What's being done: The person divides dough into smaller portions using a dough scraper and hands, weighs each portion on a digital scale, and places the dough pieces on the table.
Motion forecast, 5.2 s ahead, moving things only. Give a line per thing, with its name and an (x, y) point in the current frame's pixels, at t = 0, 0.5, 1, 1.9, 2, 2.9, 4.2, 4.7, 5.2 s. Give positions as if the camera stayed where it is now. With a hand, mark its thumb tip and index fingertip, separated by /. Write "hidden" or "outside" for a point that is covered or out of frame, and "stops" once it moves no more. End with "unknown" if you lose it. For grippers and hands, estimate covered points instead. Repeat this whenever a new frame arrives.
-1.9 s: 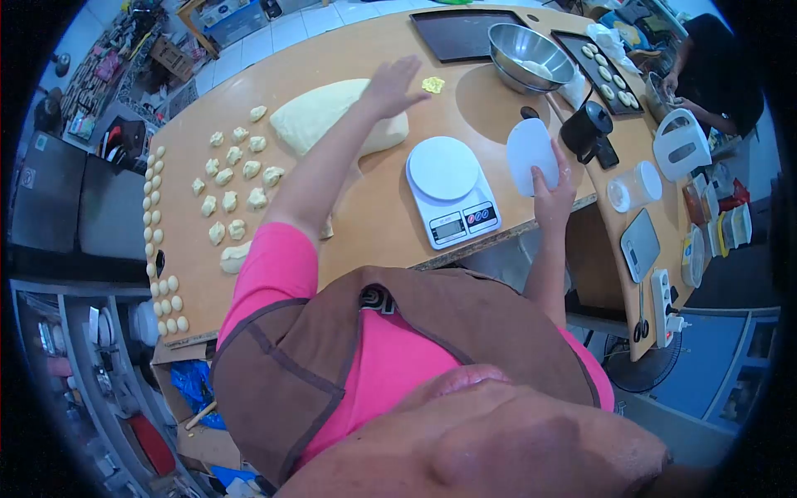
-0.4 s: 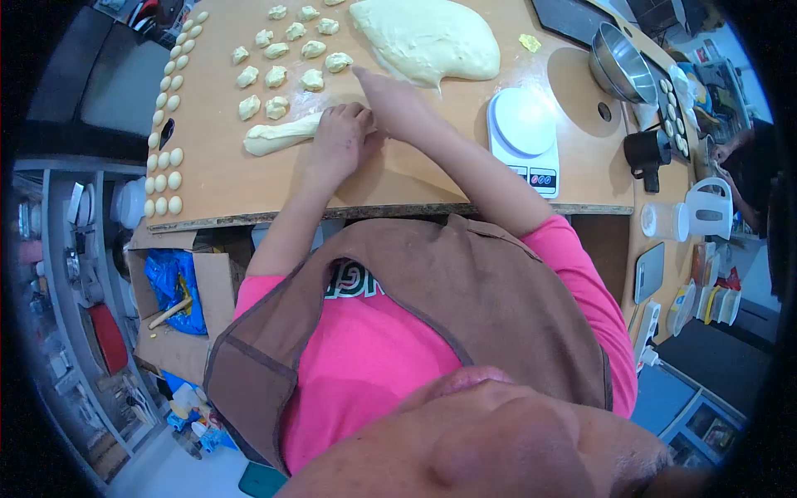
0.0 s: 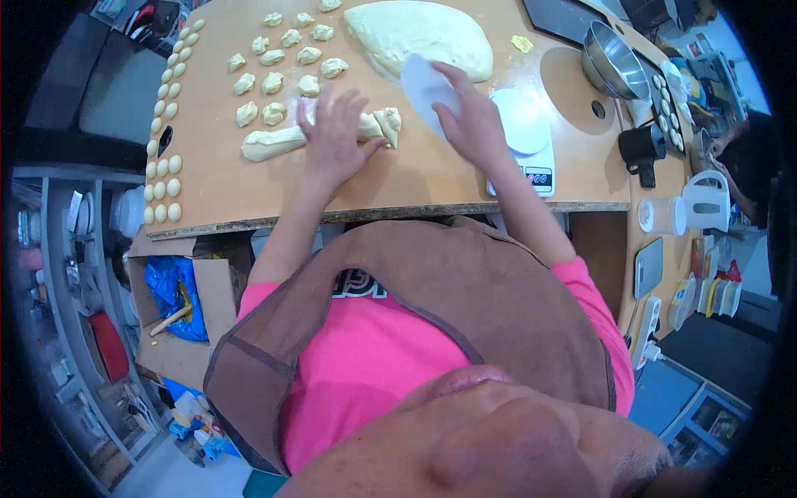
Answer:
white plastic dough scraper: (427, 90) (459, 124) (611, 154) (545, 115) (535, 113) (596, 133) (519, 105) (577, 116) (599, 130)
long dough strip: (299, 137) (317, 132) (317, 132) (317, 132) (317, 132) (302, 137) (323, 131) stops
small dough piece: (390, 124) (422, 132) (533, 123) (522, 126) (521, 127) (530, 121) hidden (526, 120) (527, 118)
left hand: (384, 137)/(359, 94) (416, 152)/(428, 127) (535, 142)/(558, 106) (515, 176)/(526, 128) (513, 176)/(524, 128) (391, 116)/(384, 109) (512, 179)/(523, 127) (518, 163)/(520, 127) (433, 86)/(426, 80)
right hand: (441, 98)/(444, 55) (470, 133)/(478, 96) (612, 159)/(637, 151) (553, 130)/(563, 103) (549, 120)/(550, 89) (597, 137)/(621, 134) (536, 111)/(525, 81) (570, 122)/(595, 111) (598, 136)/(623, 130)

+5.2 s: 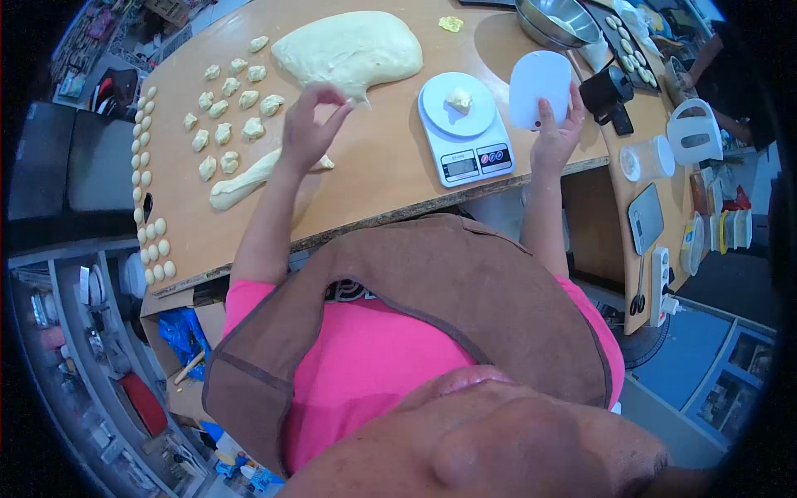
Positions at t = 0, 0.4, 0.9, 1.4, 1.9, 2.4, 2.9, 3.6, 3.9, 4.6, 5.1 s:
white plastic dough scraper: (540, 88) (512, 88) (489, 91) (487, 92) (489, 89) (311, 141) (308, 129) (305, 116) (343, 157) (547, 107) (522, 90)
long dough strip: (260, 174) (260, 174) (260, 174) (260, 174) (260, 174) (238, 185) (241, 185) (244, 183) (257, 177) stops
small dough piece: (458, 100) (458, 100) (463, 93) (199, 73) hidden hidden hidden hidden (237, 48) stops
small dough piece: hidden hidden hidden hidden hidden hidden hidden (313, 159) (335, 179) (463, 95) (463, 95)
left hand: (349, 100)/(341, 95) (348, 123)/(337, 108) (457, 99)/(460, 80) (196, 71)/(187, 71) (253, 42)/(232, 24) (307, 172)/(302, 143) (298, 167)/(289, 152) (324, 177)/(298, 143) (332, 185)/(329, 165) (454, 104)/(465, 61) (366, 68)/(354, 42)
right hand: (540, 95)/(569, 81) (516, 91)/(539, 66) (497, 100)/(505, 67) (497, 98)/(503, 63) (496, 99)/(508, 66) (323, 148)/(315, 104) (291, 157)/(266, 111) (319, 110)/(301, 87) (355, 156)/(334, 134) (551, 111)/(575, 97) (526, 100)/(545, 77)

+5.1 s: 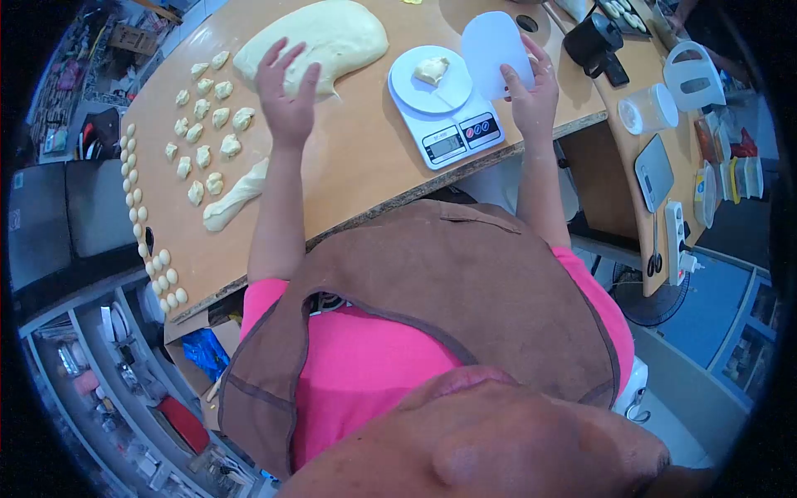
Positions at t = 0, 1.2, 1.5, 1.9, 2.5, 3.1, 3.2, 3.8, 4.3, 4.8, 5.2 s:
white plastic dough scraper: (496, 54) (433, 51) (512, 33) (527, 59) (436, 55) (495, 27) (519, 33) (484, 67) (480, 67) (481, 65) (481, 60)
small dough piece: (431, 71) (424, 77) (430, 70) (430, 70) (426, 77) (428, 72) (428, 72) (428, 72) (384, 24) (170, 6) (223, 35)
left hand: (319, 64)/(299, 42) (439, 132)/(428, 78) (325, 74)/(316, 54) (291, 181)/(282, 161) (454, 134)/(441, 79) (409, 140)/(401, 85) (355, 141)/(342, 99) (374, 93)/(370, 57) (374, 25)/(366, 3) outside (216, 21)/(195, 18)
right hand: (502, 64)/(519, 35) (445, 63)/(446, 28) (510, 39)/(539, 22) (528, 65)/(554, 48) (459, 58)/(444, 26) (493, 41)/(521, 11) (520, 43)/(553, 20) (491, 72)/(502, 37) (489, 73)/(497, 35) (492, 72)/(500, 34) (486, 73)/(492, 35)

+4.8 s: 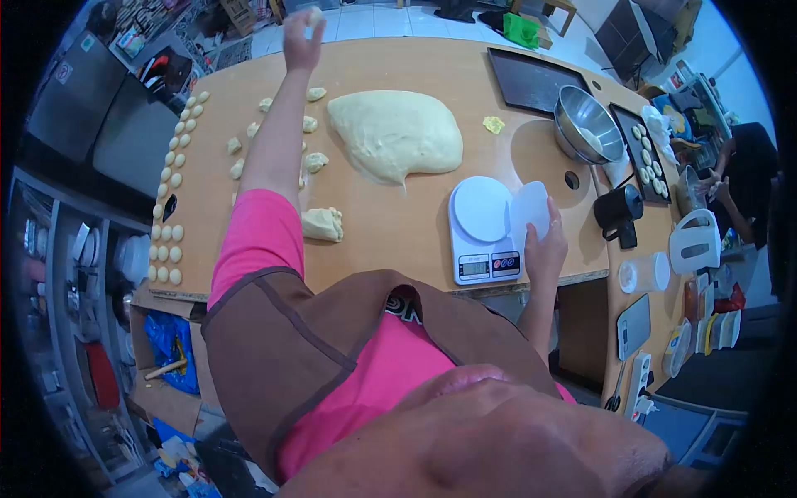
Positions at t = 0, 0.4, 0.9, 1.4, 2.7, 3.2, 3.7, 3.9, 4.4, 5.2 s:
white plastic dough scraper: (529, 214) (531, 210) (358, 205) (304, 212) (373, 227) (577, 207) (568, 208) (550, 199) (499, 194) (551, 183)
long dough strip: (316, 224) (316, 224) (264, 235) (260, 234) (285, 229) stops
small dough piece: (313, 19) (330, 72) stops
small dough piece: hidden hidden hidden hidden (368, 252) (493, 209) (492, 205) (492, 205) (484, 209) (491, 206)
left hand: (325, 18)/(312, 5) (337, 60)/(320, 44) (329, 243)/(321, 202) (329, 237)/(313, 224) (360, 253)/(363, 238) (489, 212)/(499, 185) (415, 168)/(410, 140) (403, 171)/(399, 147) (470, 252)/(486, 209) (446, 186)/(456, 173)
right hand: (535, 222)/(553, 194) (530, 221)/(547, 192) (369, 216)/(366, 171) (323, 224)/(295, 186) (385, 238)/(365, 205) (577, 214)/(600, 200) (567, 214)/(592, 199) (549, 206)/(576, 187) (506, 203)/(518, 170) (552, 190)/(574, 180)

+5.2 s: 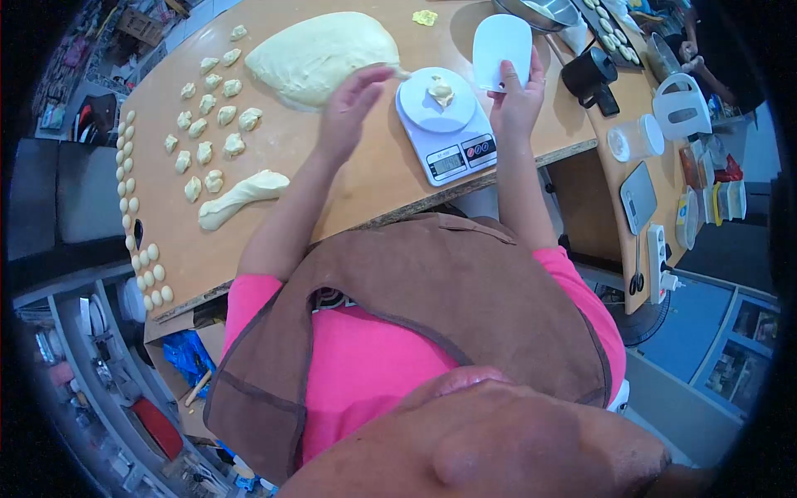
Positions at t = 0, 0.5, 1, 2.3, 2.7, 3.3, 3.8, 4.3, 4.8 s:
white plastic dough scraper: (502, 52) (499, 70) (446, 85) (478, 89) (477, 76) (430, 83) (524, 59) (480, 89) (474, 86)
long dough strip: (242, 195) (227, 206) (241, 197) stops
small dough piece: (440, 91) (440, 91) (438, 109) (440, 91) stops
left hand: (379, 84)/(388, 68) (291, 175)/(276, 169) (457, 160)/(457, 111) (363, 114)/(340, 82) (451, 141)/(448, 104) (453, 161)/(440, 103) (398, 149)/(396, 107) (302, 149)/(283, 141) (443, 100)/(445, 84)
right hand: (505, 58)/(528, 45) (500, 77)/(523, 56) (462, 91)/(455, 58) (484, 92)/(496, 63) (488, 84)/(496, 53) (450, 84)/(427, 57) (522, 71)/(551, 54) (486, 90)/(497, 58) (481, 92)/(491, 59)

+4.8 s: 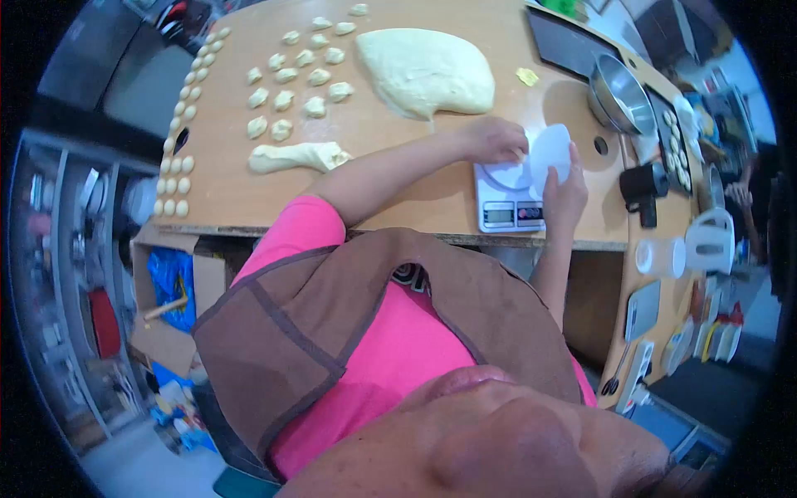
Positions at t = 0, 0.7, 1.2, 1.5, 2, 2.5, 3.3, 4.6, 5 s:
white plastic dough scraper: (549, 157) (547, 156) (507, 120) (372, 145) (371, 130) (371, 113) (532, 131) (536, 151) (512, 137)
long dough strip: (299, 156) (299, 156) (299, 156) (277, 157) (279, 158) (290, 159) (297, 159) stops
small dough piece: (519, 152) (342, 76) (260, 59) stops
small dough piece: hidden hidden hidden hidden hidden (339, 158) (420, 142) (508, 154) hidden
left hand: (518, 157)/(525, 145) (255, 14)/(248, 11) (316, 164)/(335, 124) (335, 162)/(337, 133) (335, 162)/(326, 154) (332, 172)/(300, 136) (416, 151)/(417, 127) (490, 208)/(513, 166) (491, 210)/(507, 162)
right hand: (553, 165)/(573, 140) (553, 165)/(573, 138) (500, 134)/(517, 118) (376, 161)/(387, 117) (336, 160)/(327, 112) (381, 123)/(391, 72) (536, 143)/(562, 123) (540, 165)/(552, 138) (527, 147)/(523, 116)

